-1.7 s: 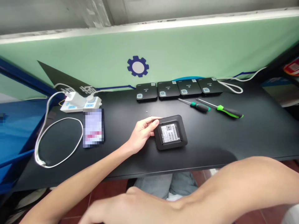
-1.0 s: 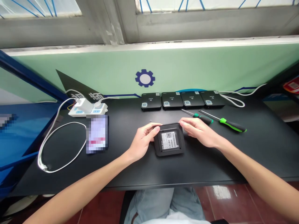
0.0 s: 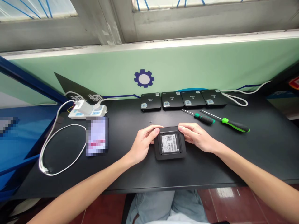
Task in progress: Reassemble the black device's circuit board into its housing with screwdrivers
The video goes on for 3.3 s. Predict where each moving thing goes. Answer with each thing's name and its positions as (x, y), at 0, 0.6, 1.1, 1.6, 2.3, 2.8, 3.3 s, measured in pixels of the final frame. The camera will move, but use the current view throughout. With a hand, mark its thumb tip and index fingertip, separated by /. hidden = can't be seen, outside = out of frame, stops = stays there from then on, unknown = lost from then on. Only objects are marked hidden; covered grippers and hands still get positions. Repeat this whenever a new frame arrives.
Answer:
black square device with white label: (170, 143) (170, 141) (170, 141) (171, 128) (177, 142) (173, 127) (175, 134)
left hand: (162, 129)/(166, 129) (159, 126)/(165, 129) (160, 127)/(163, 135) (159, 125)/(164, 130) (165, 131)/(169, 136) (167, 138)/(166, 121) (163, 131)/(166, 121)
right hand: (178, 127)/(186, 136) (179, 125)/(188, 134) (181, 124)/(189, 134) (185, 120)/(194, 129) (181, 124)/(192, 133) (184, 117)/(191, 128) (184, 124)/(193, 134)

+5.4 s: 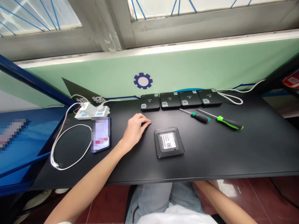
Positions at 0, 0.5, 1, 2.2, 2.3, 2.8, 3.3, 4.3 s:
tiny screw: hidden hidden (147, 126) (158, 118) (159, 118) (169, 126) (171, 131) hidden
left hand: (150, 121)/(151, 123) (147, 122)/(146, 126) (146, 124)/(144, 129) (163, 119)/(160, 121) (163, 120)/(160, 122) (156, 118)/(155, 120) (161, 124)/(159, 127) (162, 130)/(160, 133)

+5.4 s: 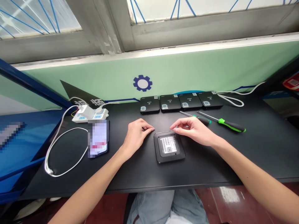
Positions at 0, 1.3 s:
left hand: (155, 126)/(154, 129) (167, 127)/(165, 124)
right hand: (172, 130)/(171, 132) (168, 131)/(161, 129)

